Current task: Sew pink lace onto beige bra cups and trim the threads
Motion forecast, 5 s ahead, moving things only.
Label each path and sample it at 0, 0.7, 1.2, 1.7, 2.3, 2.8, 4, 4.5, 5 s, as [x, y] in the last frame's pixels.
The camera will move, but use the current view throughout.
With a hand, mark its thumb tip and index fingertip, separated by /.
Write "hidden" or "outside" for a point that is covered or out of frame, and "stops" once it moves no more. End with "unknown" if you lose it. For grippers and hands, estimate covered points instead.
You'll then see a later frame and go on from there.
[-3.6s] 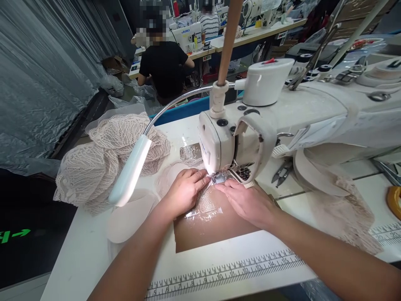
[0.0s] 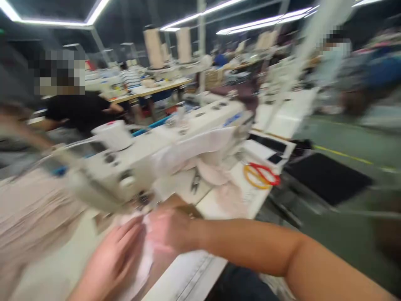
bra cup with pink lace: [139, 255] [129, 263] [131, 263] [126, 253] [124, 247] [121, 242] [120, 234] [119, 235] [114, 234]
right hand: [149, 248]/[158, 245] [149, 227]/[145, 229] [151, 222]/[145, 223] [149, 222]/[145, 223] [150, 223]/[145, 225] [149, 224]/[145, 229] [154, 224]/[144, 226] [154, 221]/[145, 221] [153, 225]/[145, 227]

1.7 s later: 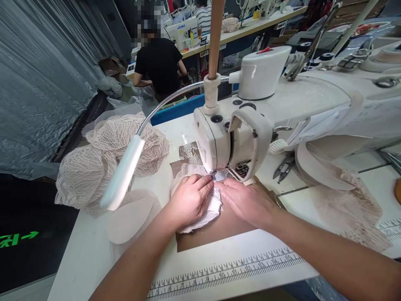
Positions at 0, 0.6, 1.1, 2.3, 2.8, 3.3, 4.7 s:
bra cup with pink lace: [200, 203] [199, 197] [198, 193] [197, 186] [195, 186] [193, 184] [193, 180]
left hand: [207, 195]/[216, 183] [205, 195]/[216, 183] [212, 194]/[217, 185] [211, 200]/[217, 188] [214, 199]/[215, 183] [213, 200]/[216, 189] [212, 201]/[218, 192]

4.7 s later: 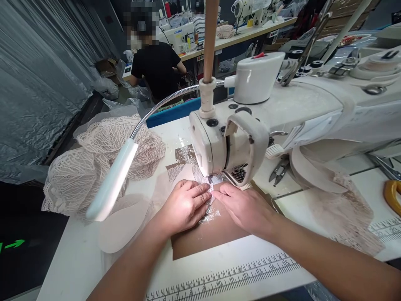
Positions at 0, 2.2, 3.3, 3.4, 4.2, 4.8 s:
bra cup with pink lace: [189, 184] [216, 238] [216, 232] [215, 231] [201, 215] [200, 214]
left hand: [209, 206]/[214, 196] [204, 243]/[209, 213] [213, 214]/[212, 194] [213, 214]/[211, 191] [198, 202]/[208, 188] [205, 207]/[207, 201]
right hand: [227, 198]/[213, 193] [233, 204]/[230, 213] [221, 206]/[214, 197] [221, 205]/[215, 197] [224, 194]/[215, 191] [224, 197]/[221, 205]

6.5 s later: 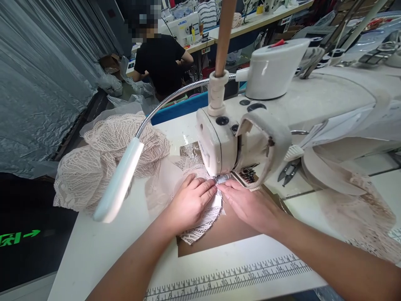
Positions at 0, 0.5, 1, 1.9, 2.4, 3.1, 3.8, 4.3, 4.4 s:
bra cup with pink lace: [200, 206] [195, 198] [193, 189] [194, 190] [191, 187] [191, 186] stops
left hand: [208, 201]/[219, 188] [210, 197]/[217, 185] [214, 217]/[216, 189] [198, 193]/[194, 203] [209, 222]/[213, 215] [215, 209]/[220, 191] [213, 211]/[219, 197] [214, 213]/[221, 202] [213, 213]/[221, 201]
right hand: [231, 192]/[219, 191] [230, 193]/[218, 190] [230, 194]/[217, 193] [233, 203]/[217, 204] [235, 202]/[217, 201] [232, 199]/[220, 197] [236, 204]/[220, 201] [234, 212]/[221, 211] [233, 212]/[221, 210]

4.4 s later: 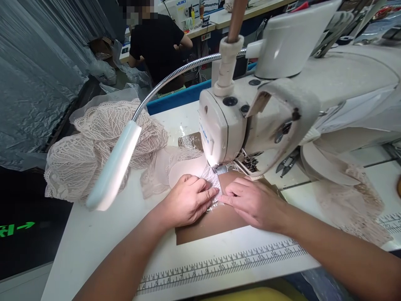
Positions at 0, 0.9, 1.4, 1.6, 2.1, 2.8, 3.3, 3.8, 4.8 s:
bra cup with pink lace: [190, 174] [190, 173] [191, 173] [190, 171] [186, 164] [189, 182] [191, 187] [192, 187] [188, 183]
left hand: [212, 203]/[219, 192] [213, 202]/[221, 195] [212, 191]/[217, 179] [210, 190]/[217, 179] [205, 185]/[215, 175] [209, 195]/[207, 180] [216, 196]/[219, 183] [218, 195]/[221, 181] [216, 196]/[217, 179]
right hand: [232, 202]/[220, 201] [234, 199]/[220, 198] [234, 198]/[221, 198] [233, 193]/[219, 191] [232, 182]/[216, 177] [234, 182]/[220, 178] [236, 184]/[220, 179] [229, 198]/[221, 198] [228, 197]/[222, 195]

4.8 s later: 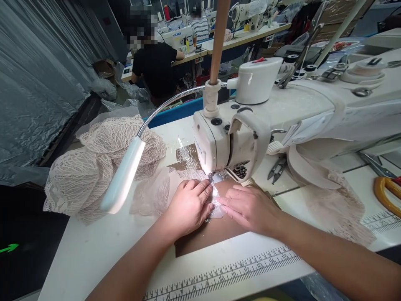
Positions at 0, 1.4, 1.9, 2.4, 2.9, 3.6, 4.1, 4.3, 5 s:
bra cup with pink lace: [187, 191] [177, 182] [168, 179] [216, 249] [206, 240] [207, 259] [207, 262] [210, 255] [213, 238]
black thread snips: [277, 169] [277, 169] [277, 169] [268, 175] [262, 191] [225, 214] [214, 209] [220, 211] [232, 206]
left hand: [213, 203]/[214, 187] [200, 190]/[202, 177] [188, 183]/[193, 176] [218, 273]/[226, 235] [208, 218]/[206, 198] [210, 225]/[214, 224] [213, 224]/[204, 235] [200, 228]/[194, 229] [178, 204]/[176, 210]
right hand: [224, 205]/[219, 202] [219, 199]/[211, 192] [269, 187]/[251, 181] [273, 177]/[261, 177] [263, 196]/[248, 188] [219, 221]/[208, 211] [210, 216]/[205, 209] [212, 215]/[215, 218] [220, 209]/[224, 215]

